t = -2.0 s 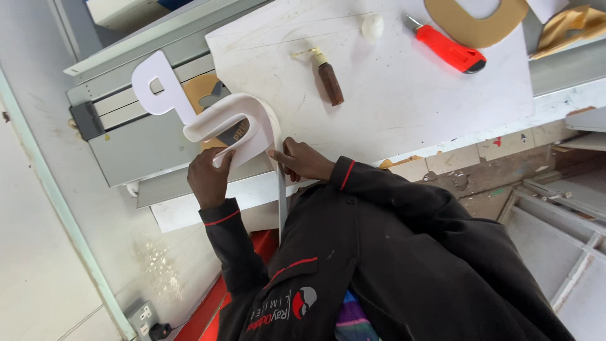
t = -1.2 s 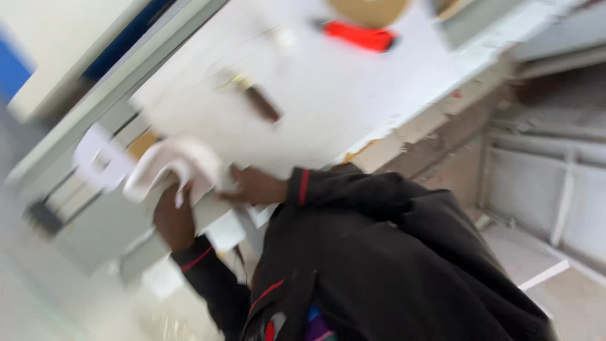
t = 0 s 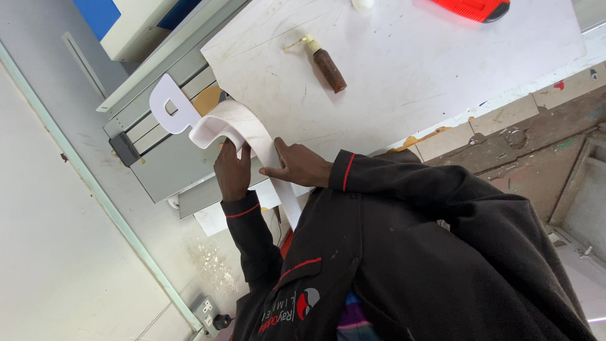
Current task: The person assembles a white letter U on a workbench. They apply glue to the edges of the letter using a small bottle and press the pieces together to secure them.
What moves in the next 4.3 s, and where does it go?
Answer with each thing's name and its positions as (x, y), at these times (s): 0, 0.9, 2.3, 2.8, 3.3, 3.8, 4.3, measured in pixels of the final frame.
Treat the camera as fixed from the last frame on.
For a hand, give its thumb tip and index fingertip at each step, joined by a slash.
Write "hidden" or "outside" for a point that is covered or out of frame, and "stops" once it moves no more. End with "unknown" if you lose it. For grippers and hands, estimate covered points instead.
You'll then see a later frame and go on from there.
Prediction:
white letter U with edging strip: (232, 125) (302, 64) (332, 67) (340, 65) stops
left hand: (248, 144)/(242, 141) (322, 82)/(321, 81) (355, 82)/(342, 73) (391, 85)/(359, 73) (396, 105)/(381, 91) (396, 101)/(383, 94) (398, 93)/(385, 99)
right hand: (256, 175)/(276, 162) (333, 98)/(332, 116) (376, 76)/(382, 79) (387, 74)/(390, 76) stops

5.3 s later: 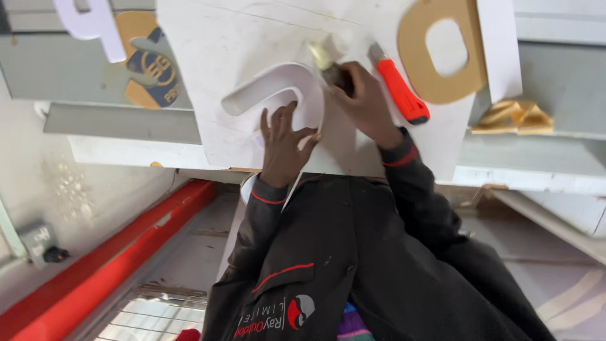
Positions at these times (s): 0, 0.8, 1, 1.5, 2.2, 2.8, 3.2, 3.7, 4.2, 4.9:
white letter U with edging strip: (282, 93) (284, 93) (285, 93) (280, 95) (280, 95) (283, 93) (284, 97) (286, 95) (285, 101) (283, 106)
brown glue bottle with nozzle: (335, 75) (366, 117) (361, 112) (348, 118) (350, 130) (371, 90) stops
left hand: (320, 142)/(318, 139) (327, 137)/(315, 135) (327, 136)/(316, 133) (322, 136)/(313, 135) (321, 138)/(312, 137) (321, 139)/(314, 136) (321, 140)/(312, 137) (319, 141)/(312, 140) (322, 170)/(303, 144) (299, 164)/(303, 148)
right hand: (331, 96)/(337, 83) (337, 106)/(355, 134) (334, 102)/(349, 129) (321, 110)/(337, 118) (326, 121)/(338, 123) (320, 125)/(336, 116) (320, 117)/(324, 118) (321, 110)/(322, 119) (325, 113)/(326, 124) (309, 121)/(317, 79)

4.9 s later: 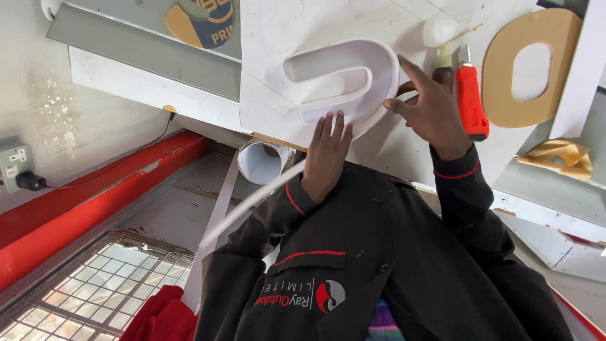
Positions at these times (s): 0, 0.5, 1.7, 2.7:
left hand: (343, 146)/(350, 130) (348, 129)/(359, 113) (359, 114)/(370, 108) (370, 114)/(370, 111)
right hand: (383, 105)/(399, 61) (390, 108)/(396, 72) (390, 102)/(388, 101) (394, 101)/(386, 102)

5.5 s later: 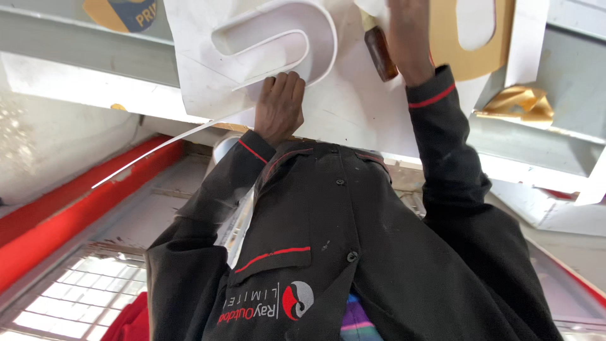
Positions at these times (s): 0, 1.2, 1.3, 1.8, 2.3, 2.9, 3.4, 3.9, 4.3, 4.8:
brown glue bottle with nozzle: (380, 51) (380, 51) (380, 51) (380, 51) (366, 52) (389, 69) (360, 35) (353, 49) (353, 55) (362, 47)
small white plastic bottle: (371, 6) (333, 48) (333, 42) outside outside stops
left hand: (294, 99)/(299, 93) (306, 94)/(308, 94) (303, 93)/(305, 93) (299, 96)/(300, 95) (298, 106)/(304, 91) (297, 103)/(302, 92) (301, 100)/(306, 87) (302, 96)/(306, 86) stops
right hand: (400, 20)/outside (311, 53)/(318, 38) (311, 45)/(321, 35) outside (343, 54)/(371, 36) (370, 83)/(377, 61) (321, 28)/(353, 55) (322, 50)/(346, 51) (331, 49)/(348, 57) (333, 37)/(353, 45)

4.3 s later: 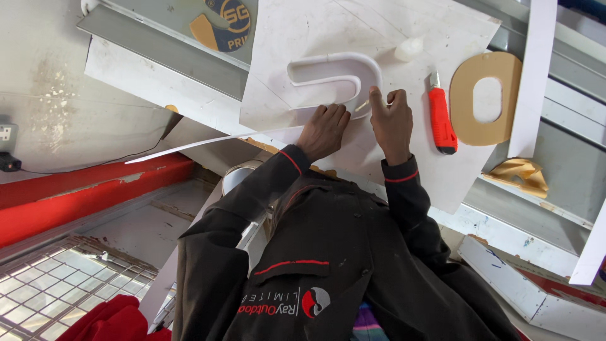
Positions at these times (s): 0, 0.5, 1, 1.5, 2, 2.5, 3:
brown glue bottle with nozzle: (386, 108) (393, 105) (418, 95) (420, 102) stops
left hand: (344, 126)/(346, 121) (345, 126)/(347, 120) (338, 127)/(342, 126) (339, 130)/(347, 120) (304, 135)/(304, 129) (302, 135)/(304, 129) (303, 128)/(299, 126)
right hand: (378, 93)/(388, 104) (380, 86)/(391, 97) (414, 91)/(446, 79) (359, 121)/(372, 129) (359, 120)/(366, 124) (367, 123)/(364, 123) (368, 125)/(359, 114)

